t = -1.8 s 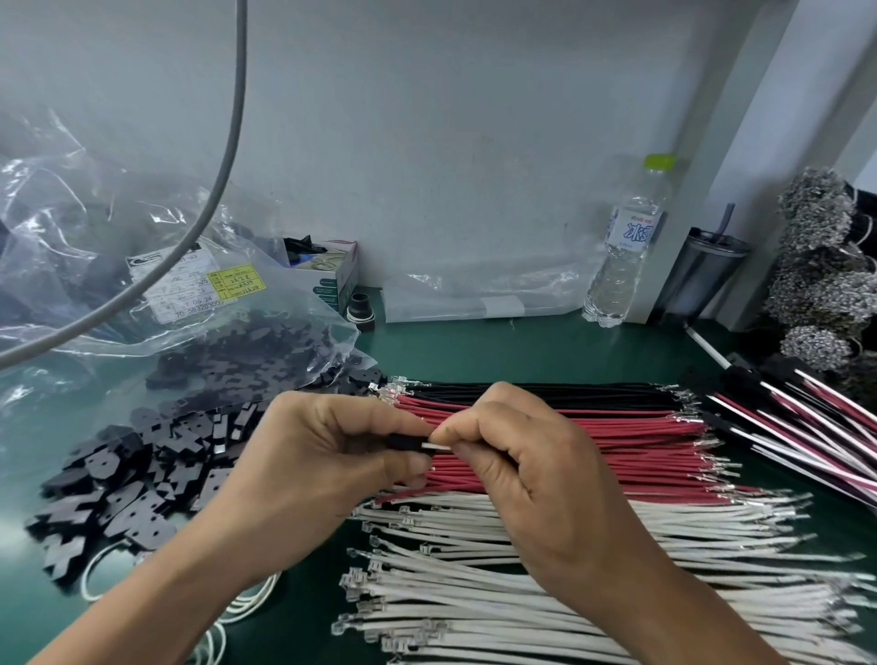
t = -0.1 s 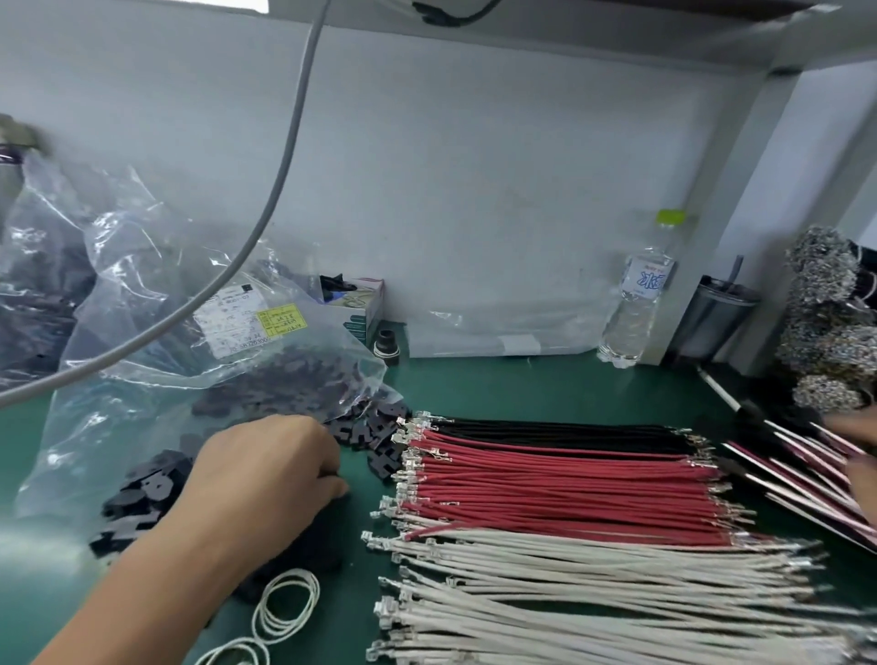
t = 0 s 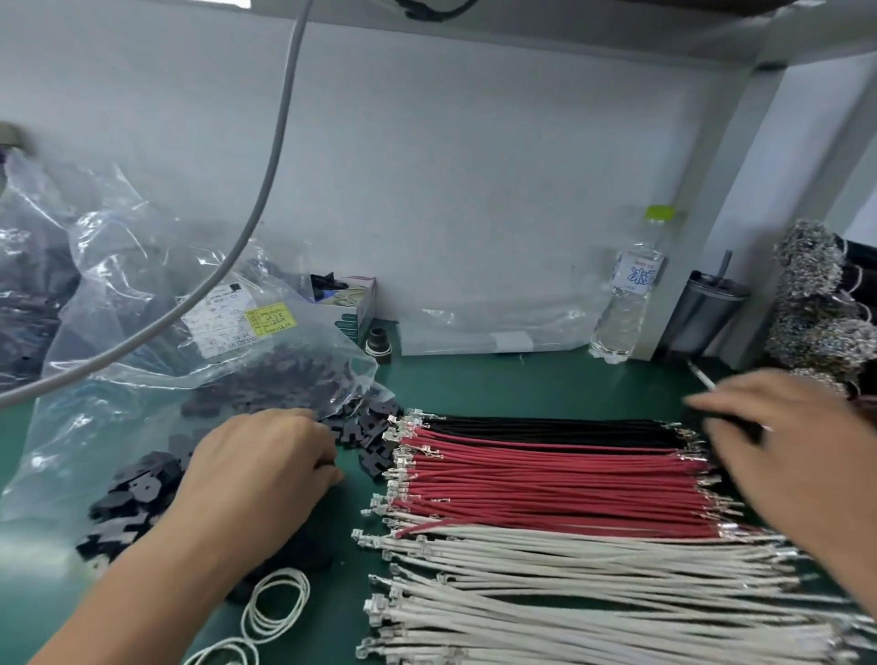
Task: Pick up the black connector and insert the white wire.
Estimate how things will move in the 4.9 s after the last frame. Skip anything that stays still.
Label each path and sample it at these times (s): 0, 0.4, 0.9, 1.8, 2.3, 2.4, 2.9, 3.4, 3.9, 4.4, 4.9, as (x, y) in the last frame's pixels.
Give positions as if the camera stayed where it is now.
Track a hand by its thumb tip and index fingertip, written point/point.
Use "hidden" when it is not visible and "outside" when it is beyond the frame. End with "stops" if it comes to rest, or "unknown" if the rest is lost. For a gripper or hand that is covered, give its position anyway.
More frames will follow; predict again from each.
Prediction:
black connector: hidden (330, 441) (341, 452) (416, 448) (422, 456) (424, 461) (433, 468) (411, 439) (392, 422) (379, 412) (420, 428)
black wire: hidden (456, 419) (485, 367) (487, 443) (486, 460) (484, 462) (647, 522) (651, 505) (588, 465) (557, 434) (513, 423)
red wire: hidden hidden hidden hidden hidden hidden hidden hidden hidden (476, 475) (468, 447)
left hand: (352, 456)/(318, 457) (348, 439)/(358, 429) (397, 450)/(401, 433) (431, 471)/(435, 438) (436, 483)/(441, 444) (437, 487)/(444, 450) (443, 487)/(452, 456) (423, 454)/(426, 428) (402, 436)/(401, 414) (391, 422)/(389, 402) (406, 425)/(416, 417)
right hand: (723, 425)/(694, 404) (468, 412)/(460, 403) (493, 367)/(480, 360) (518, 442)/(510, 430) (508, 455)/(495, 452) (504, 463)/(492, 456) (483, 462)/(482, 463) (476, 471)/(481, 471) (455, 498)/(458, 494) (490, 478)/(480, 478) (493, 449)/(484, 453)

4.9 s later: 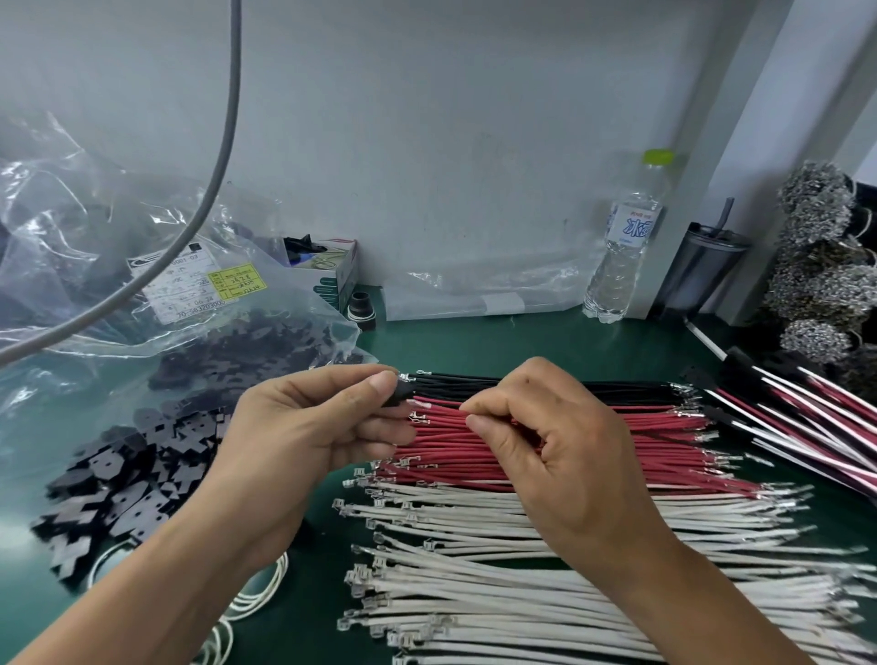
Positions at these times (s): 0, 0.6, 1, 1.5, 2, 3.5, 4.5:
black connector: (399, 391) (402, 395) (407, 400) (407, 412) (425, 426) (393, 421) (398, 420)
red wire: (452, 409) (459, 411) (463, 415) (463, 425) (454, 431) (541, 422) (453, 417)
white wire: hidden hidden hidden hidden hidden (435, 491) (453, 425)
left hand: (382, 387)/(395, 379) (385, 384)/(406, 387) (389, 390)/(411, 390) (394, 401)/(415, 403) (413, 426)/(425, 413) (415, 435)/(409, 408) (409, 447)/(413, 410)
right hand: (478, 410)/(469, 415) (485, 411)/(474, 427) (488, 419)/(481, 442) (492, 418)/(487, 435) (479, 425)/(470, 442) (442, 489)/(449, 496) (484, 421)/(471, 422)

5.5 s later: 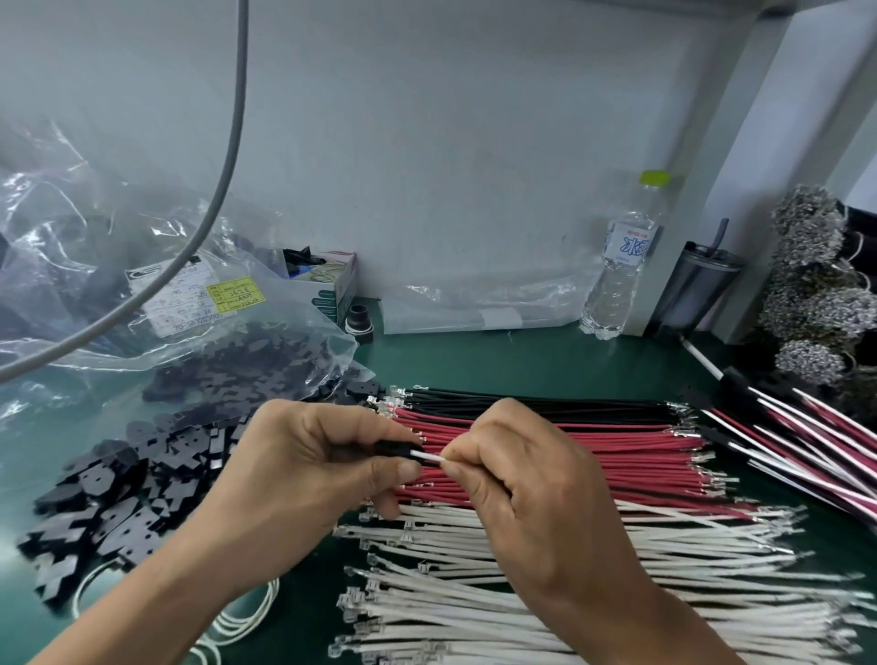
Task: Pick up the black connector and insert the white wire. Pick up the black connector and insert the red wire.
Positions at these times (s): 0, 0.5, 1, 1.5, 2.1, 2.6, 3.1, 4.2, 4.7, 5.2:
black connector: (396, 450) (365, 385) hidden hidden hidden (683, 406) stops
white wire: (432, 458) (473, 381) hidden hidden hidden hidden hidden hidden hidden hidden
black connector: hidden hidden hidden hidden hidden (296, 398) (382, 423) (399, 423) (379, 402) (354, 391)
black wire: hidden hidden hidden hidden (455, 375) (472, 383) (619, 454) (616, 469) (631, 469) (543, 390)
left hand: (413, 472)/(419, 441) (382, 405)/(374, 377) unknown
right hand: (449, 447)/(453, 460) (526, 387)/(523, 377) unknown

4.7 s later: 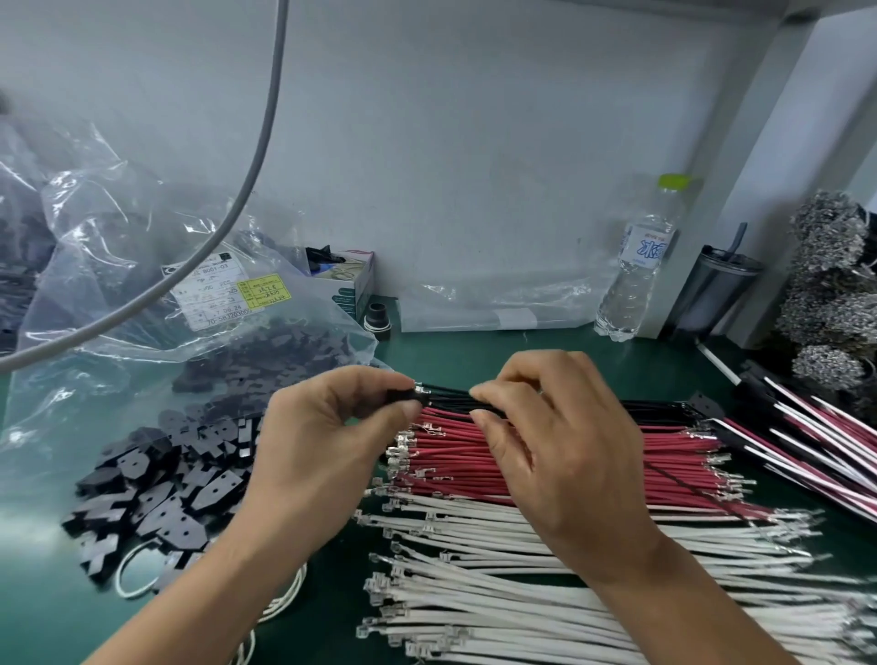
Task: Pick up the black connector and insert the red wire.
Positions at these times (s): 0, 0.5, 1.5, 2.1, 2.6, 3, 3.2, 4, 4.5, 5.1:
black connector: (403, 396) (379, 385) (392, 382) (402, 393) (413, 406) (405, 405) (406, 405) (423, 418) (431, 432) (423, 418)
black wire: (651, 466) (564, 388) (583, 412) (603, 391) (615, 385) (612, 395) (611, 394) hidden hidden (583, 453)
red wire: hidden hidden (452, 462) (461, 413) (466, 413) (453, 412) (454, 415) (450, 419) (458, 438) (542, 438)
left hand: (415, 409)/(415, 389) (390, 395)/(384, 374) (383, 390)/(386, 370) (392, 391)/(401, 380) (405, 403)/(419, 398) (401, 390)/(420, 396) (401, 389)/(418, 397) (423, 400)/(431, 403) (438, 457)/(440, 429) (429, 436)/(433, 414)
right hand: (490, 396)/(491, 393) (463, 441)/(459, 430) (458, 457)/(457, 454) (488, 414)/(469, 408) (484, 415)/(478, 410) (473, 426)/(459, 401) (479, 420)/(463, 401) (467, 422)/(458, 412) (464, 431)/(471, 445) (451, 529)/(458, 533)

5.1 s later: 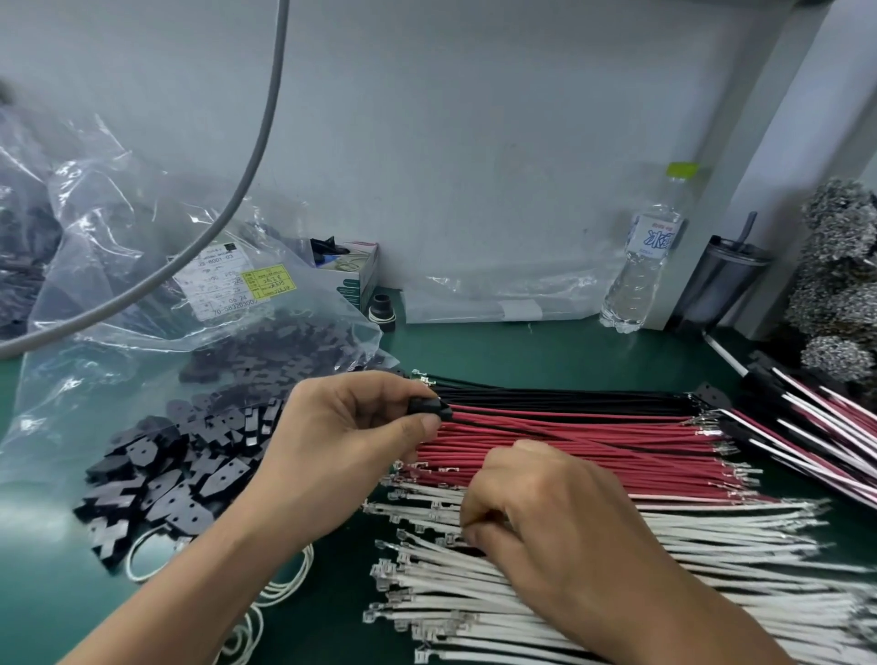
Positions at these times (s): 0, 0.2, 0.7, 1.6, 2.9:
black connector: (429, 407) (420, 402) (429, 401) (440, 408) (450, 413)
red wire: (548, 426) (489, 415) stops
white wire: (447, 522) (469, 459) (491, 418) stops
left hand: (435, 425)/(439, 403) (430, 421)/(433, 398) (438, 424)/(439, 396) (446, 435)/(448, 408) (453, 438)/(456, 409)
right hand: (457, 516)/(464, 520) (486, 467)/(476, 465) (526, 424)/(503, 414) (540, 434)/(520, 417) (513, 409)/(516, 424)

